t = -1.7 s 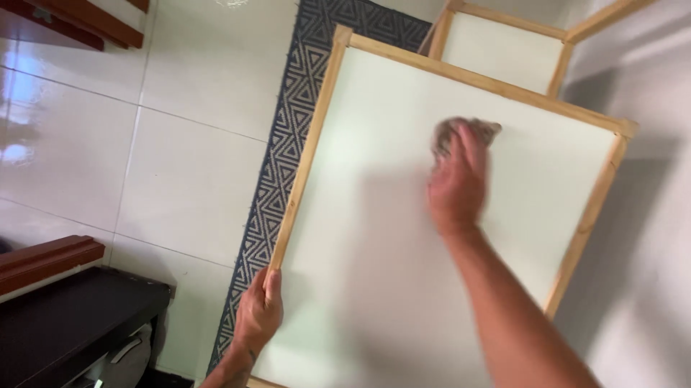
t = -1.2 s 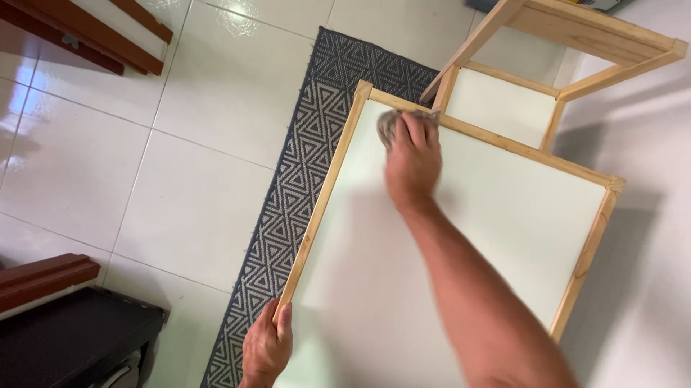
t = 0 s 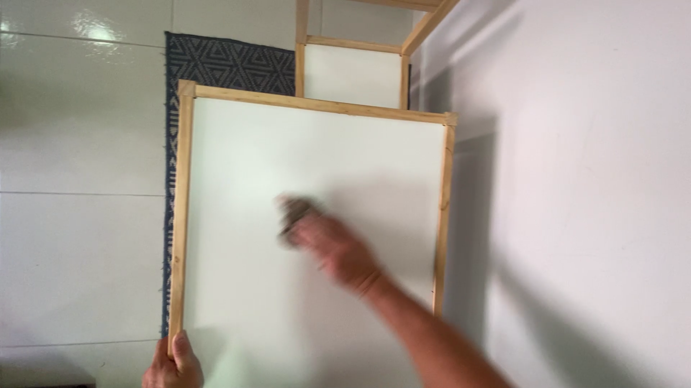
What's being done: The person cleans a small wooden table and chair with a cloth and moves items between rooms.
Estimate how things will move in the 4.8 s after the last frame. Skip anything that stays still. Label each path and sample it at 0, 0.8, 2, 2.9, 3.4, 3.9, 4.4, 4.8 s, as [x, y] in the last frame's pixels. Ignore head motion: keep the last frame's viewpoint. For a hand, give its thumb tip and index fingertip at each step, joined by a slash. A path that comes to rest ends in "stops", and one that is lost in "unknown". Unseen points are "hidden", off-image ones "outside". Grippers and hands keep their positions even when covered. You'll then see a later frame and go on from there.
small wooden table with white top: [313, 264] [332, 266] [321, 260] [318, 262] [321, 272] [310, 276] [306, 278] [308, 253]
beige cleaning cloth: [298, 219] [337, 167] [398, 386] [344, 244] [322, 188] [307, 136] [428, 214] [406, 308]
left hand: [174, 333]/[177, 332] [185, 337]/[197, 344] outside [187, 313]/[180, 311] [188, 301]/[187, 306] [181, 304]/[180, 314] [177, 295]/[182, 313] [194, 309]/[177, 313]
right hand: [312, 241]/[296, 234] [322, 172]/[333, 155] outside [327, 270]/[334, 252] [315, 205]/[311, 192] [307, 151]/[301, 136] [425, 228]/[427, 215] [390, 321]/[392, 306]

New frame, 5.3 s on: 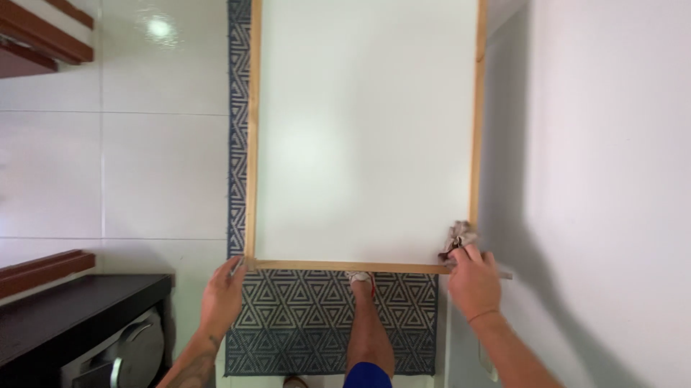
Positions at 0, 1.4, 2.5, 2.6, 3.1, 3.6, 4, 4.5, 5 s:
small wooden table with white top: [365, 124] [367, 131] [343, 133] [343, 133] [343, 133] [343, 133] [343, 133] [351, 147] [352, 144]
beige cleaning cloth: [459, 239] outside [242, 262] [207, 332] outside outside outside hidden hidden
left hand: [242, 271]/[239, 261] [262, 225]/[262, 236] outside outside outside outside outside [250, 216]/[233, 217] [248, 170]/[248, 190]
right hand: [460, 268]/[454, 257] outside [264, 264]/[255, 269] [228, 291]/[224, 277] outside outside [340, 380]/[340, 345] [450, 172]/[469, 173] [461, 150]/[458, 168]

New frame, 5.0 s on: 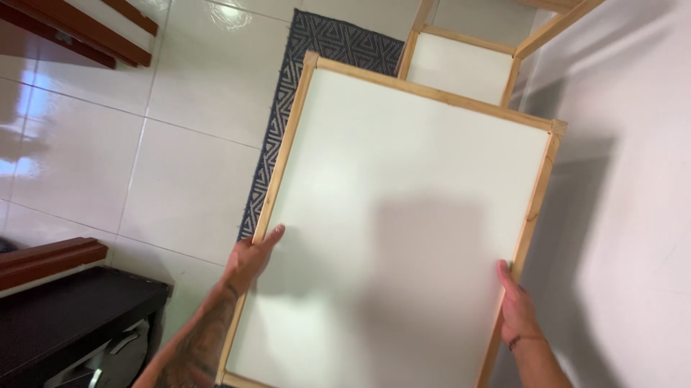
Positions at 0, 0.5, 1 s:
small wooden table with white top: [394, 242] [376, 280] outside
left hand: [279, 230]/[273, 246] [248, 287]/[242, 313] outside
right hand: [503, 268]/[493, 277] [510, 305]/[499, 312] outside

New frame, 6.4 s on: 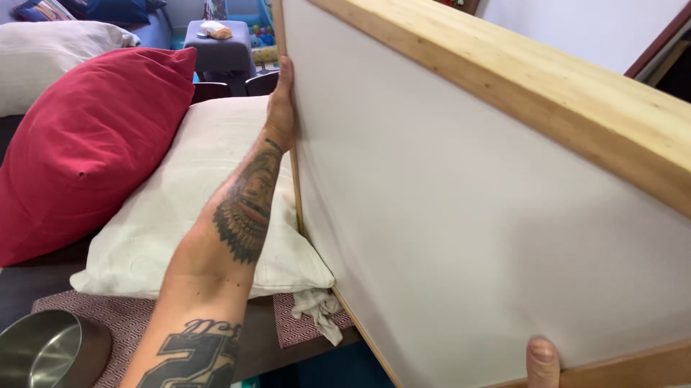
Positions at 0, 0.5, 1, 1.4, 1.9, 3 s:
small wooden table with white top: [475, 205] [462, 217] [370, 239] [298, 227] [200, 256] hidden
left hand: [283, 63]/[298, 68] [302, 62]/[321, 76] [265, 88]/[285, 83] [227, 238]/[231, 239] outside outside

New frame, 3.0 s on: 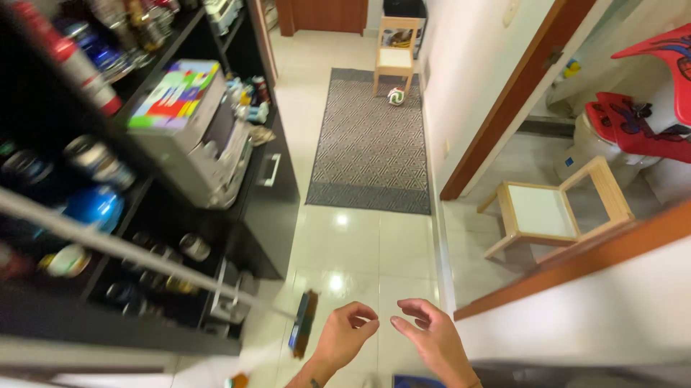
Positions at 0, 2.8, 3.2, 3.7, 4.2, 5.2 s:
beige cleaning cloth: [260, 135] [260, 135] [260, 135] [260, 135] [260, 135] [291, 132]
small wooden chair with white seat: [396, 56] [349, 51] [338, 84] [320, 123] [308, 120] [288, 121]
left hand: [373, 325]/[374, 324] [362, 105]/[362, 103] [338, 96]/[336, 98] [369, 160]/[364, 164] unknown
right hand: [393, 322]/[395, 309] [349, 38]/[346, 41] [331, 69]/[331, 71] [306, 120]/[308, 121] [305, 128]/[291, 124] [298, 158]/[299, 166]

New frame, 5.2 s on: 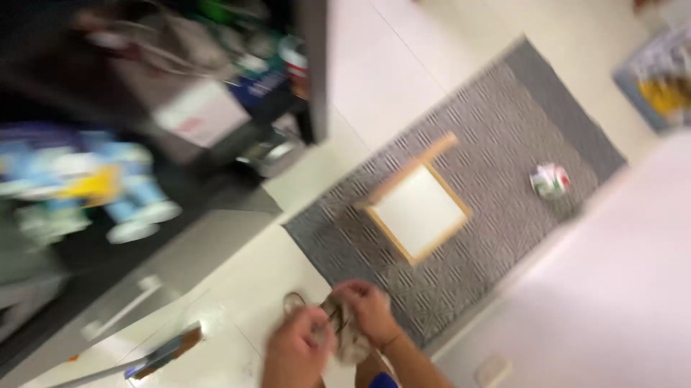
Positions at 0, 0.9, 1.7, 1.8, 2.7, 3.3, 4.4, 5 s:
beige cleaning cloth: [345, 327] [425, 217] [468, 180] [473, 191] [454, 267] [446, 225] [432, 277] [436, 314]
small wooden chair with white seat: [416, 207] [497, 204] [481, 206] [477, 207] [476, 213] [475, 215] [473, 217] [438, 231]
left hand: [327, 338]/[327, 326] [461, 191]/[442, 191] [448, 195]/[438, 180] [445, 196]/[434, 183] [443, 196]/[427, 192] [441, 200]/[427, 192] [439, 201]/[424, 196] [395, 243]/[398, 226]
right hand: [341, 300]/[334, 304] [408, 231]/[412, 219] [446, 197]/[446, 192] [456, 200]/[454, 195] [428, 281]/[440, 270] [427, 242]/[437, 222] [420, 289]/[424, 286] [425, 327]/[423, 319]

